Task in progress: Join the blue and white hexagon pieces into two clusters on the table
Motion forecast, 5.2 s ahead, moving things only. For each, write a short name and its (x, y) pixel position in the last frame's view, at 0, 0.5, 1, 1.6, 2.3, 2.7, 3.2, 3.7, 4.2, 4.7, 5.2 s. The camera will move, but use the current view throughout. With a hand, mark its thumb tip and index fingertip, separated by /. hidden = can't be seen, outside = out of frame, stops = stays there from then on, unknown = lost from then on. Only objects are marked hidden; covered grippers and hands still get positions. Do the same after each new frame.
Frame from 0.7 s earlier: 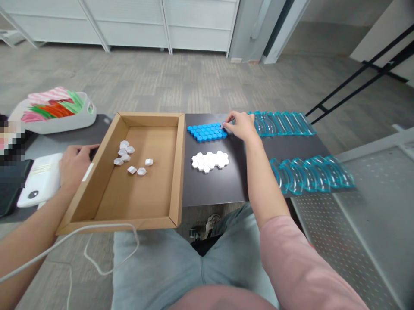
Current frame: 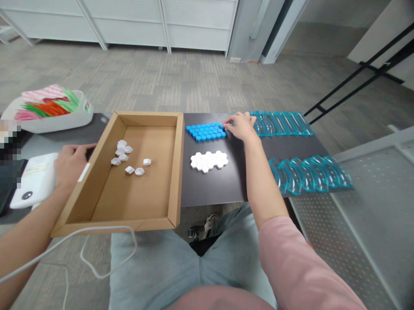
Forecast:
white hexagon piece: (139, 171) (139, 171) (139, 171) (139, 171) (139, 171) (149, 168) (166, 163) (226, 177) (215, 174) (222, 176) (217, 172)
right hand: (223, 125)/(224, 127) (224, 125)/(223, 126) (222, 124)/(224, 127) (223, 125)/(225, 127) (189, 126)/(188, 129) (139, 180)/(134, 179) (164, 169)/(163, 162) (222, 181)/(223, 174) (214, 179)/(214, 173) (219, 177)/(216, 173) (217, 175)/(217, 173)

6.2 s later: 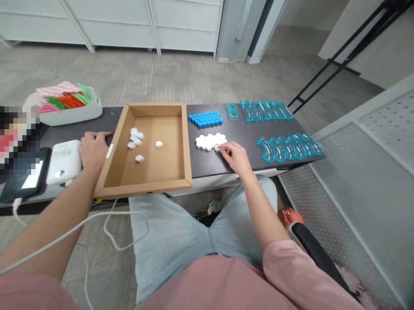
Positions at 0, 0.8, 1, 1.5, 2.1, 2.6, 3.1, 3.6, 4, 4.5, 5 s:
white hexagon piece: (158, 145) (158, 145) (158, 145) (158, 145) (187, 147) (216, 153) stops
right hand: (220, 150)/(216, 149) (220, 150)/(216, 147) (221, 150)/(219, 146) (164, 148)/(156, 144) (185, 153)/(184, 146) (215, 157)/(212, 151) (216, 155)/(214, 154) (217, 154)/(215, 154) (216, 154)/(215, 152) (216, 154)/(215, 152) (216, 155)/(218, 157)

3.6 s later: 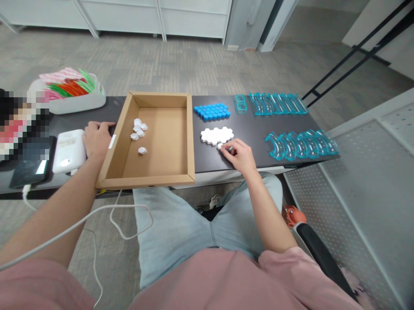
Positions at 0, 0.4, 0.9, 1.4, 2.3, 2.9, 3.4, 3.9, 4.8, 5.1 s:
white hexagon piece: (142, 151) (142, 151) (142, 151) (142, 151) (142, 151) (142, 151) (142, 151) (183, 119) (225, 150) (225, 148)
right hand: (222, 149)/(220, 149) (221, 149)/(220, 147) (221, 149)/(221, 147) (221, 150)/(223, 152) (219, 151)/(219, 150) (220, 151)/(222, 153) (149, 153)/(139, 150) (179, 125)/(178, 118) (225, 153)/(224, 150) (226, 152)/(224, 148)

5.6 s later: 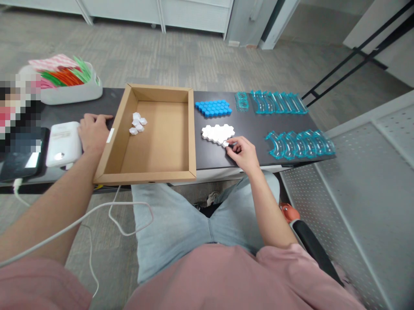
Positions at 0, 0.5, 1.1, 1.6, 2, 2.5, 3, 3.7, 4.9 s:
white hexagon piece: (140, 128) (140, 128) (140, 128) (141, 128) (177, 109) (217, 150) (217, 146) (216, 144) hidden
right hand: (228, 148)/(225, 145) (228, 147)/(227, 144) (214, 140)/(212, 138) (147, 134)/(141, 133) (175, 114)/(174, 109) (215, 151)/(215, 149) (218, 147)/(216, 146) (219, 146)/(216, 145) (139, 137)/(135, 134)

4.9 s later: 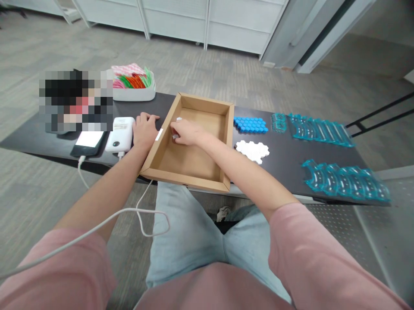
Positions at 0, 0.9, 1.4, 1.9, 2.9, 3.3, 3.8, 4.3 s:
white hexagon piece: (175, 135) (258, 170) (254, 169) (252, 165) (252, 164) (252, 164) hidden hidden
left hand: (163, 125)/(158, 118) (156, 123)/(154, 117) (156, 124)/(153, 117) (155, 124)/(153, 117) (156, 123)/(155, 117) (157, 123)/(154, 118) (159, 124)/(157, 118) (160, 126)/(158, 118)
right hand: (177, 140)/(174, 136) (254, 172)/(257, 171) (254, 172)/(251, 169) (255, 168)/(250, 165) (257, 170)/(258, 161) (258, 170)/(259, 160) (221, 144)/(218, 142) (184, 128)/(180, 126)

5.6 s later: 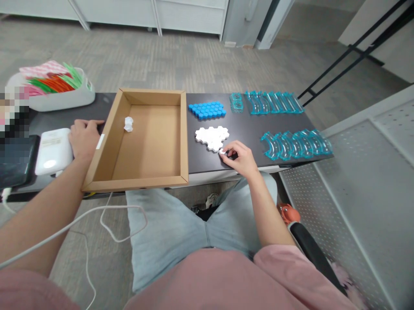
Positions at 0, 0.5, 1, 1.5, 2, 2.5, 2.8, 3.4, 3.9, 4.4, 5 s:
white hexagon piece: (128, 128) (128, 128) (128, 128) (128, 128) (132, 128) (134, 151) stops
white hexagon piece: (129, 123) (129, 123) (129, 123) (129, 123) (132, 123) (140, 150) (150, 134) (215, 154) (211, 157) (211, 153) (212, 152)
left hand: (103, 129)/(100, 123) (102, 129)/(101, 123) (104, 128)/(102, 123) (106, 129)/(104, 123) (110, 129)/(106, 122) (113, 129)/(106, 122) (110, 128)/(105, 122) (103, 128)/(103, 122) stops
right hand: (222, 154)/(223, 155) (220, 154)/(223, 153) (220, 154)/(223, 152) (219, 146)/(223, 146) (136, 132)/(129, 123) (144, 151)/(129, 155) (154, 139)/(148, 133) (214, 157)/(209, 151) (209, 159)/(213, 160) (211, 155)/(211, 155) (214, 155)/(211, 154)

